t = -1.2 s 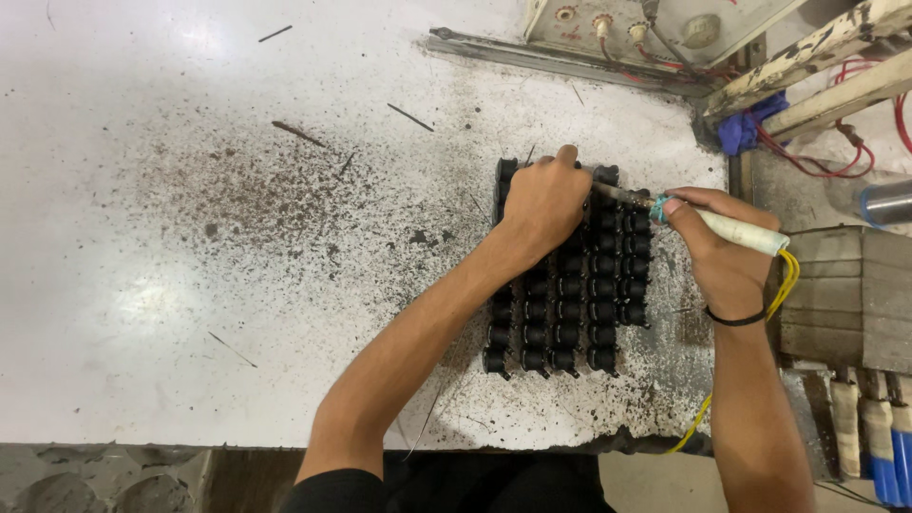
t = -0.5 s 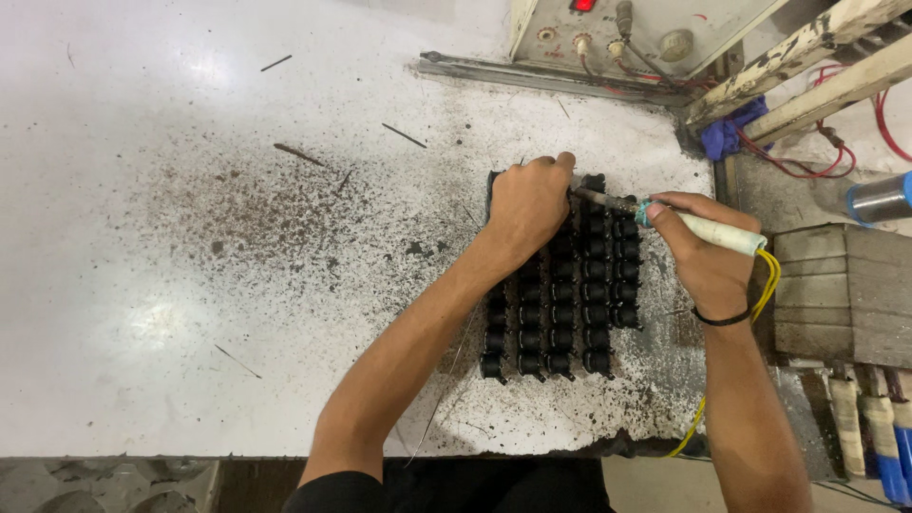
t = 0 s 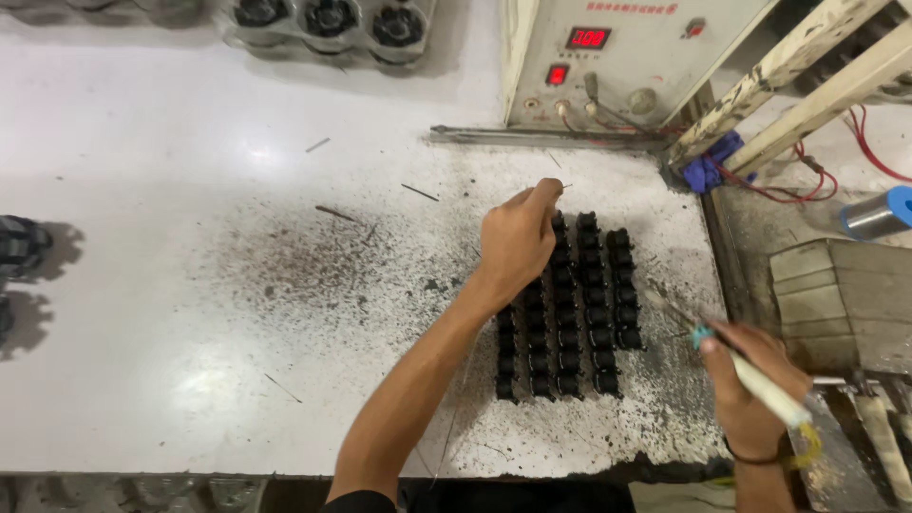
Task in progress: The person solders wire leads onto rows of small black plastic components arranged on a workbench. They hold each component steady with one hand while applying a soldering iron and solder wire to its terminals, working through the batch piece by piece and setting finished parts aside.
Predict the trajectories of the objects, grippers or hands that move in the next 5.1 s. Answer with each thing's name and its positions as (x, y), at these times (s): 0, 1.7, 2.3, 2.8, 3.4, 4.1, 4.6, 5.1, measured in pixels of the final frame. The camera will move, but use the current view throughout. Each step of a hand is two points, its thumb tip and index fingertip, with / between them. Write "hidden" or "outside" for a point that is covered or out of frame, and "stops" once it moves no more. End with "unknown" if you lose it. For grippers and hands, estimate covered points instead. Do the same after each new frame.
white soldering iron with yellow cord: (741, 369) outside (838, 437) (832, 438) (832, 438) (832, 438) hidden hidden
cream taped soldering iron with green cord: (872, 419) (872, 419) (872, 419) (733, 391) (605, 364) (664, 500) (661, 475) (669, 427)
thin solder wire: (456, 399) (564, 492) (639, 496) (638, 490) (621, 416) (523, 375) (521, 384) (522, 390)
left hand: (545, 209)/(557, 190) (537, 464)/(563, 473) (623, 489)/(626, 491) (619, 487)/(631, 486) (625, 425)/(638, 420) (501, 387)/(516, 364) (503, 390)/(510, 378) (496, 393)/(509, 380)
right hand: (711, 335)/(715, 323) outside/(877, 480) (822, 423)/(835, 416) unknown

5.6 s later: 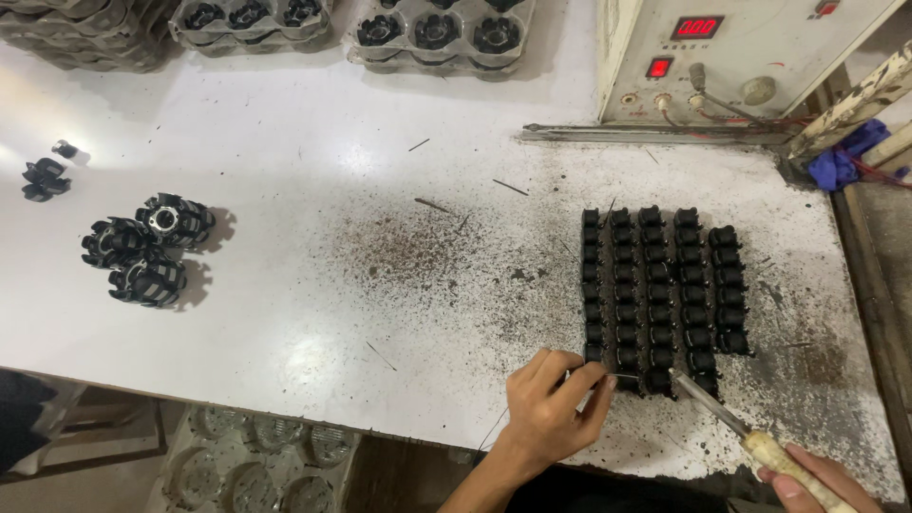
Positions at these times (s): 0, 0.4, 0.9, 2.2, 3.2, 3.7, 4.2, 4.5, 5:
thin solder wire: (620, 376) (607, 388) (602, 394) (604, 394) (601, 403) (605, 390) (607, 389) (616, 380) (576, 427)
left hand: (609, 378)/(601, 372) (626, 396)/(584, 395) (632, 413)/(575, 407) (627, 400)/(575, 407) (627, 408)/(572, 417) (601, 393)/(582, 403) (601, 390)/(585, 398) (607, 384)/(606, 376) (578, 418)/(585, 435)

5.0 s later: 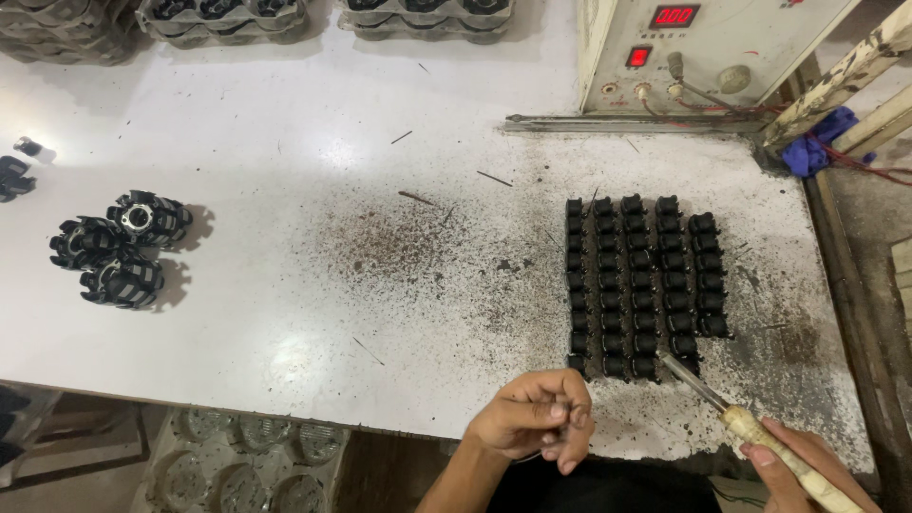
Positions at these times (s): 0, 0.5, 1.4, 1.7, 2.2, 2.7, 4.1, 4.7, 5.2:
cream taped soldering iron with green cord: (757, 435) (756, 433) (760, 429) (770, 435) (780, 484) (748, 493) (752, 456) (732, 441) (728, 431)
thin solder wire: (563, 413) (561, 429) (608, 376) (611, 355) (612, 364) (615, 376) (620, 357) (626, 357) (629, 353)
left hand: (564, 404)/(572, 420) (552, 430)/(563, 434) (586, 376)/(595, 365) (586, 364)/(600, 346) (590, 378)/(604, 355) (594, 389)/(607, 367) (599, 378)/(610, 351) (606, 380)/(615, 360) (609, 375)/(620, 358)
right hand: (757, 443)/(769, 426) (758, 441)/(769, 423) (761, 440)/(768, 427) (782, 447)/(781, 429) (786, 493)/(801, 478) (751, 500)/(768, 482) (756, 460)/(771, 448) (726, 451)/(738, 423) (730, 443)/(738, 412)

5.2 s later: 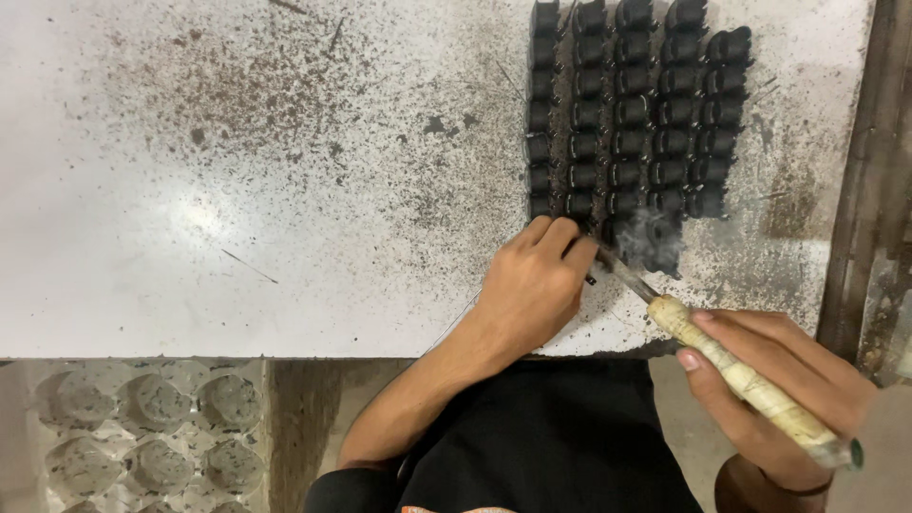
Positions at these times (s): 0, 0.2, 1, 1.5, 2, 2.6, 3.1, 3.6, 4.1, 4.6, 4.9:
cream taped soldering iron with green cord: (697, 339) (741, 313) (690, 310) (723, 286) (716, 271) (736, 251) (727, 237) (711, 225) (738, 204) (719, 186) (754, 165)
thin solder wire: (596, 245) (610, 250) (598, 215) (608, 175) (605, 188) (628, 168) (606, 159) (612, 150) (597, 112) (617, 119) (614, 113)
left hand: (568, 271)/(583, 252) (562, 269)/(578, 246) (564, 243)/(578, 229) (562, 202)/(589, 175) (570, 210)/(584, 196) (569, 201)/(594, 178) (569, 180)/(583, 165) (580, 180)/(597, 149) (567, 133)/(587, 102) (586, 147)/(595, 129) (573, 145)/(595, 119)
right hand: (697, 352)/(715, 320) (738, 319)/(755, 294) (681, 317)/(703, 295) (737, 293)/(748, 278) (713, 275)/(733, 263) (740, 254)/(759, 232) (731, 242)/(757, 228) (713, 236)/(734, 207) (756, 211)/(769, 197) (722, 188)/(740, 171) (755, 166)/(766, 148)

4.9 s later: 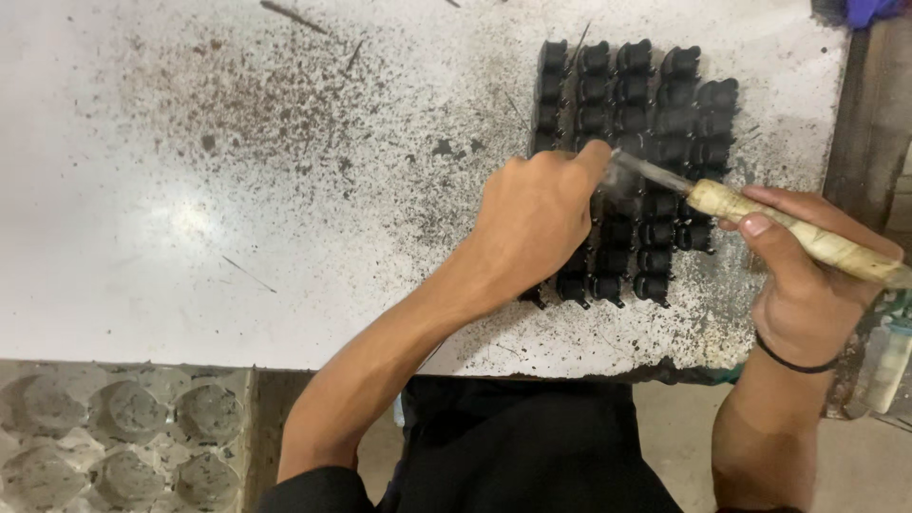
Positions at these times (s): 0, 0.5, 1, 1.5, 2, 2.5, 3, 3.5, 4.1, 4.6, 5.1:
cream taped soldering iron with green cord: (740, 208) (727, 197) (719, 192) (756, 172) (719, 171) (705, 148) (721, 136) (719, 125) (722, 133) (715, 119) (733, 118)
thin solder wire: (613, 151) (603, 128) (613, 126) (631, 115) (606, 97) (601, 95) (607, 80) (596, 25) (602, 68) (608, 77) outside
left hand: (573, 178)/(595, 155) (562, 150)/(582, 132) (581, 155)/(594, 135) (592, 132)/(609, 119) (564, 116)/(583, 102) (572, 114)/(578, 109) (587, 105)/(594, 85) (560, 39)/(583, 19) (561, 82)/(577, 76) (575, 90)/(588, 74) (545, 36)/(564, 29)
right hand: (741, 209)/(751, 194) (737, 204)/(746, 188) (721, 196)/(737, 178) (761, 176)/(766, 156) (728, 176)/(745, 161) (709, 149)/(722, 132) (724, 138)/(733, 120) (732, 131)/(731, 120) (734, 133)/(745, 117) (721, 123)/(734, 106) (749, 119)/(753, 104)

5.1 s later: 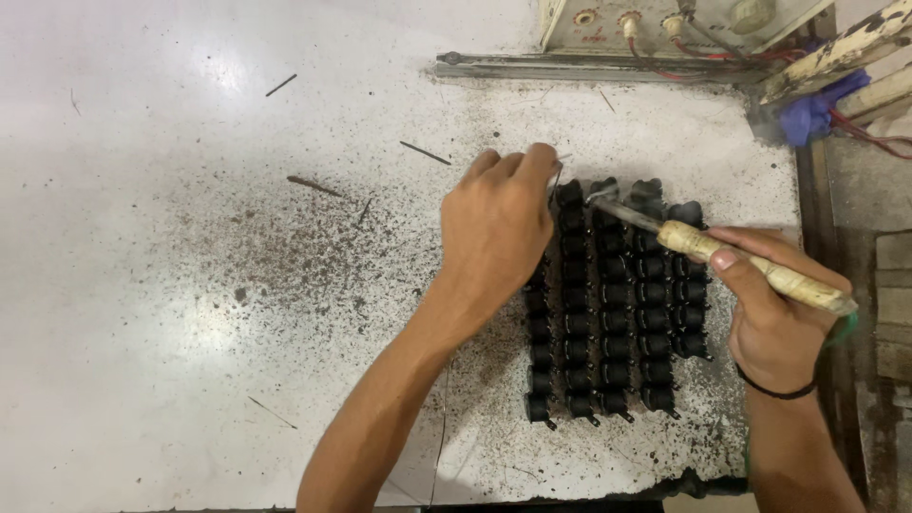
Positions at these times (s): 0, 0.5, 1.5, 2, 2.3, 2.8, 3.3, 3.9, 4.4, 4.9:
cream taped soldering iron with green cord: (703, 248) (657, 246) (639, 239) (657, 267) (658, 284) (646, 279) (659, 300) (648, 307) (672, 305) (655, 340)
thin solder wire: (563, 158) (543, 207) (550, 194) (516, 216) (540, 230) (548, 232) (527, 230) (548, 253) (527, 232) (540, 278)
left hand: (526, 188)/(542, 182) (509, 214)/(525, 206) (522, 218)/(533, 205) (494, 234)/(510, 212) (515, 240)/(528, 224) (519, 247)/(534, 234) (510, 249)/(517, 236) (524, 271)/(536, 257) (506, 251)/(519, 245) (516, 284)/(528, 273)
right hand: (717, 249)/(718, 236) (669, 249)/(672, 236) (644, 237)/(651, 222) (670, 267)/(674, 254) (674, 288)/(679, 274) (656, 282)/(663, 267) (680, 299)/(681, 284) (661, 310)/(667, 294) (681, 310)/(685, 292) (670, 348)/(676, 329)

